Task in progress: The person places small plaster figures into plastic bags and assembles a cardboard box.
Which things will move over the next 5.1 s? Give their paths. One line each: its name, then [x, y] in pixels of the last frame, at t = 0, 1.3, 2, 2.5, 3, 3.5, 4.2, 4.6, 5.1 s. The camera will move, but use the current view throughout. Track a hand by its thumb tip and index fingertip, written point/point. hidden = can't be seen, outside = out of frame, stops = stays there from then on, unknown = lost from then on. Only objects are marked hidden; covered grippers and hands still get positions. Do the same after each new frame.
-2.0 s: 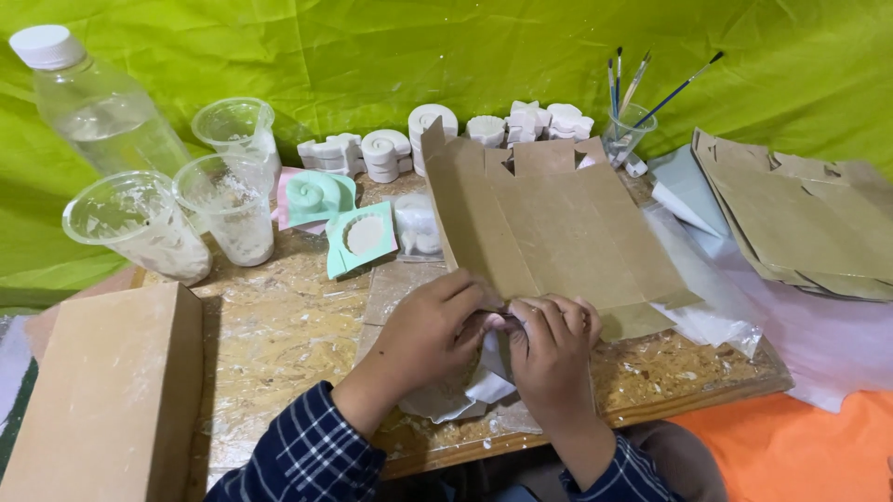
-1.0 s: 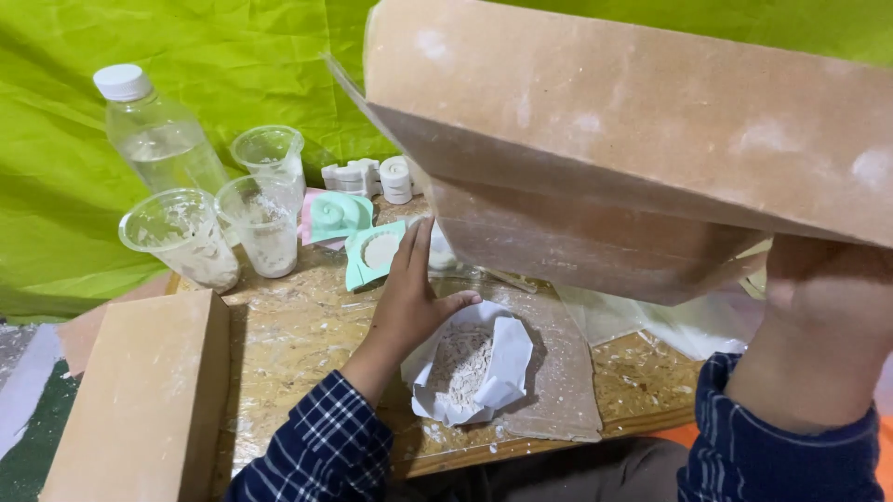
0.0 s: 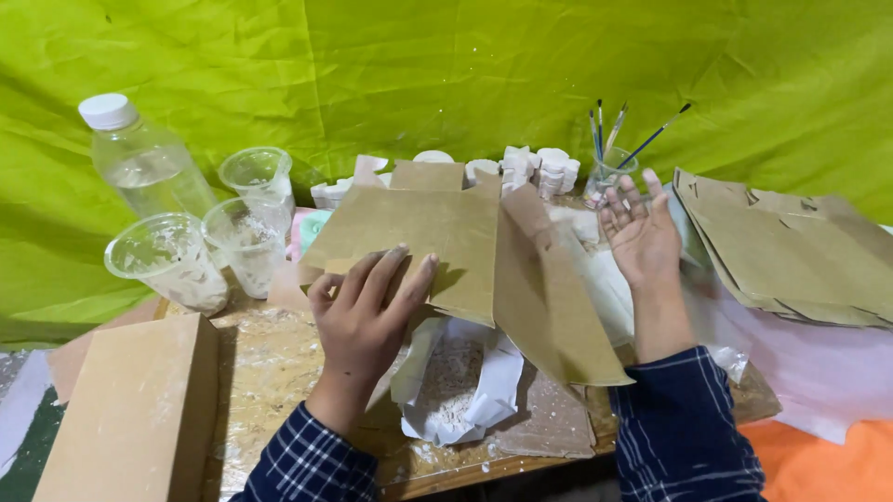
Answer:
brown cardboard clamshell box: [467, 265] [438, 282] stops
left hand: [421, 271]/[436, 261] [539, 332]/[535, 294] [525, 312]/[544, 304] [536, 319]/[535, 325] [536, 329]/[530, 345] [533, 335]/[531, 344] [537, 334]/[541, 340] [528, 336]/[536, 347] [535, 341]/[548, 342]
right hand: [668, 190]/[648, 173] [570, 310]/[558, 303] [572, 369]/[550, 357] [563, 353]/[561, 355] [561, 354]/[562, 352] [556, 353]/[563, 355] [560, 354]/[564, 355] [567, 353]/[567, 359] [560, 355]/[561, 354]

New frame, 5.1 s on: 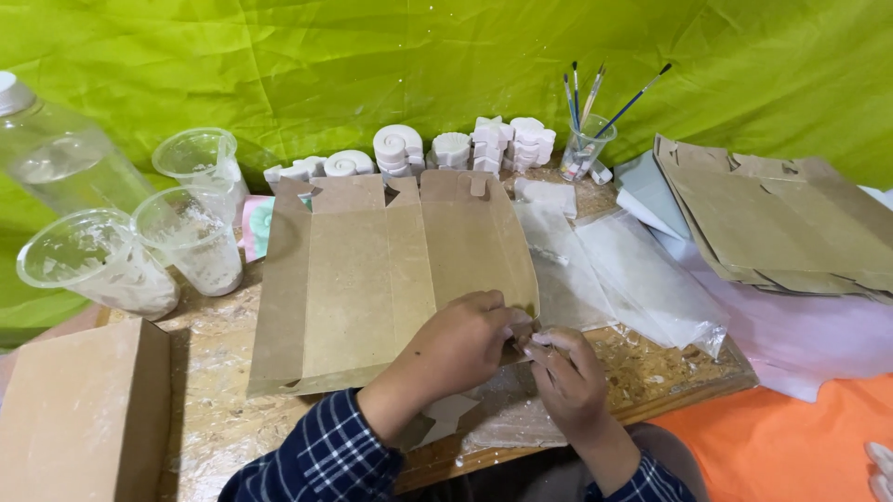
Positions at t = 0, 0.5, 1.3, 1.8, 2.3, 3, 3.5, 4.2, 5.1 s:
brown cardboard clamshell box: [396, 275] [395, 276] [391, 270] [396, 267] [393, 271] [390, 269] [399, 267] [425, 270] [424, 249]
left hand: [503, 333]/[517, 333] [514, 341]/[520, 339] [492, 323]/[505, 336] [502, 343]/[508, 343] [497, 344]/[505, 356] [492, 352]/[492, 361] [440, 375]/[437, 337] [383, 355]/[379, 359] [416, 335]/[421, 329]
right hand: [531, 345]/[531, 344] [525, 348]/[523, 342] [526, 346]/[528, 344] [540, 333]/[535, 343] [526, 345]/[524, 331] [518, 349]/[519, 337] [537, 347]/[515, 337] [496, 360]/[495, 328] [445, 321]/[448, 314]

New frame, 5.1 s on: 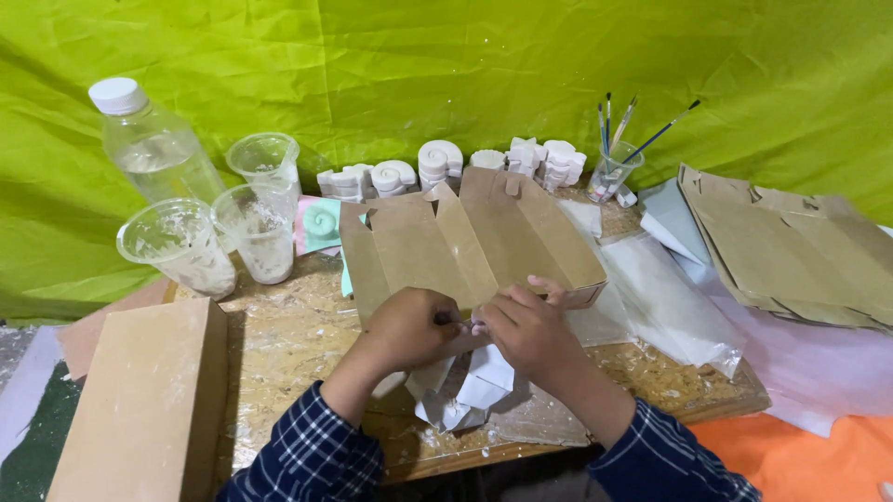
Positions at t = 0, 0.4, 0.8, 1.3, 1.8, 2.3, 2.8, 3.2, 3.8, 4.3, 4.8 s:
left hand: [458, 330]/[460, 325] [455, 332]/[458, 327] [451, 339]/[447, 333] [465, 331]/[441, 350] [442, 341]/[434, 329] [413, 346]/[410, 341] [426, 336]/[424, 333] [435, 321]/[431, 323] [447, 334]/[440, 320] [445, 332]/[451, 319] [446, 324]/[435, 326]
right hand: [481, 320]/[484, 314] [492, 325]/[479, 327] [496, 322]/[482, 330] [506, 315]/[481, 330] [515, 315]/[486, 326] [485, 318]/[473, 319] [483, 318]/[475, 317] [485, 317]/[480, 321] [477, 319]/[479, 318] [498, 322]/[475, 319] [483, 320]/[474, 318]

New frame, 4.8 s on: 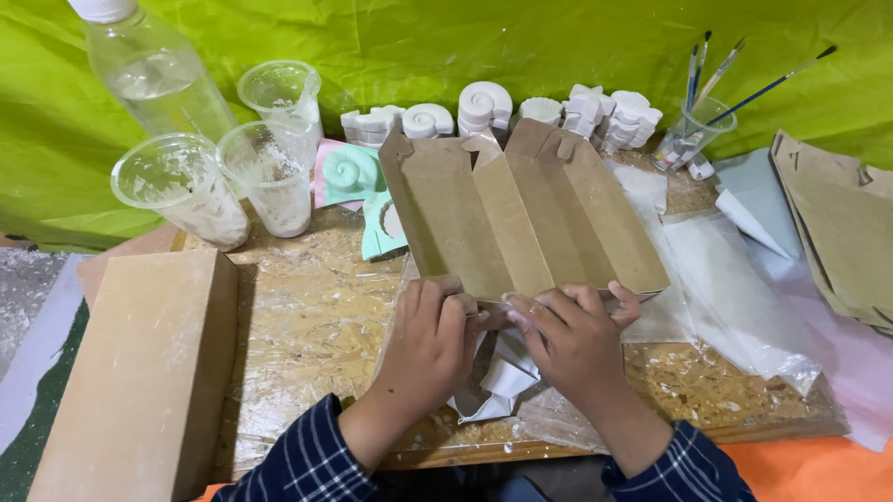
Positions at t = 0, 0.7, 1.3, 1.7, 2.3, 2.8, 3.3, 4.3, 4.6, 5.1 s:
brown cardboard clamshell box: [513, 216] [521, 220] [523, 217] [522, 217] [521, 220] [527, 214] [566, 252] [462, 273] [481, 256] [482, 256]
left hand: [481, 315]/[468, 317] [484, 320]/[471, 321] [497, 331]/[480, 325] [505, 341]/[499, 300] [510, 324]/[510, 316] [522, 308]/[526, 302] [427, 244]/[404, 166] [598, 429]/[640, 415] [602, 363]/[653, 345] [588, 323]/[581, 309]
right hand: [525, 310]/[514, 307] [513, 317]/[511, 309] [507, 328]/[507, 314] [521, 323]/[525, 307] [546, 316]/[536, 306] [566, 312]/[547, 307] [654, 353]/[648, 333] [684, 224]/[681, 197] [660, 302]/[636, 248] [646, 313]/[635, 301]

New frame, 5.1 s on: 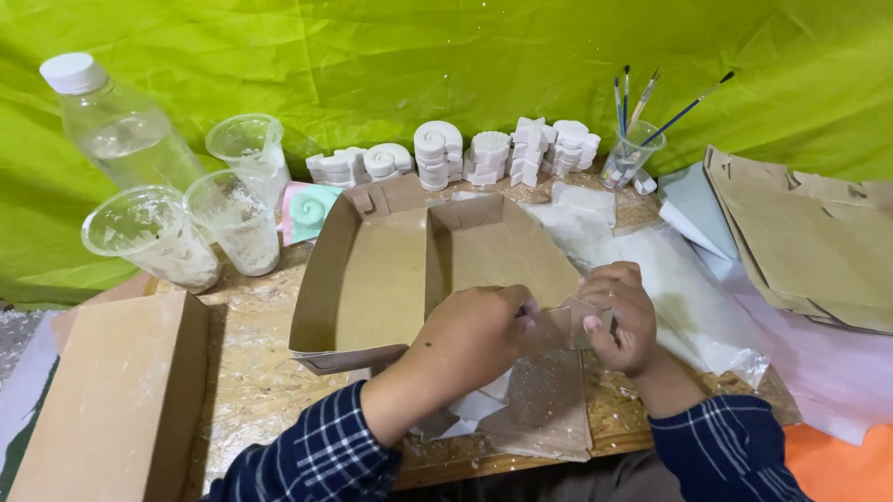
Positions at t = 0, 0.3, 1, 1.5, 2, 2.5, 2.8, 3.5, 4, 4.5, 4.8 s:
brown cardboard clamshell box: [433, 276] [436, 273] [445, 269] [448, 273] [446, 268] [443, 266] [441, 266] [444, 264] [442, 259] [435, 264] [433, 278]
left hand: [527, 330]/[523, 318] [499, 349]/[517, 339] [505, 370]/[511, 365] [515, 354]/[511, 367] [525, 350]/[505, 376] [511, 357]/[515, 374] [515, 353]/[525, 363] [524, 371]/[540, 360] [531, 356]/[526, 354] [424, 379]/[428, 387] [429, 359]/[434, 374]
right hand: [586, 318]/[579, 308] [568, 318]/[568, 322] [591, 364]/[594, 357] [581, 366]/[584, 359] [566, 370]/[578, 361] [561, 364]/[570, 359] [565, 358]/[568, 365] [574, 359]/[574, 387] [550, 373]/[545, 364] [543, 367]/[542, 370] [505, 360]/[511, 348]

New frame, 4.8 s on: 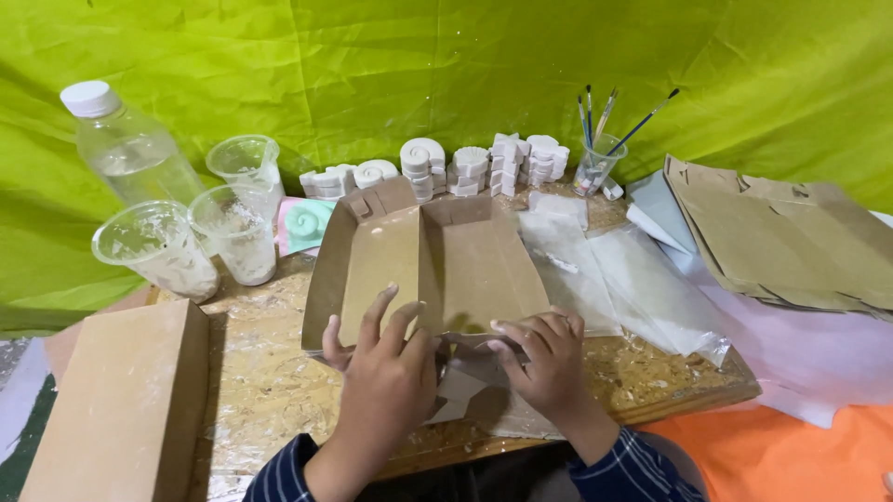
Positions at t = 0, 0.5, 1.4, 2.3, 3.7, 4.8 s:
brown cardboard clamshell box: [423, 272] [416, 277] [420, 278] [425, 272] [463, 245] [407, 188]
left hand: [422, 342]/[428, 356] [436, 353]/[431, 358] [438, 347]/[432, 363] [450, 360]/[465, 353] [423, 388]/[341, 356] [324, 232]/[334, 226]
right hand: [491, 345]/[496, 334] [498, 332]/[499, 322] [490, 348]/[483, 353] [492, 351]/[495, 340] [486, 349]/[494, 353] [476, 370]/[442, 344]

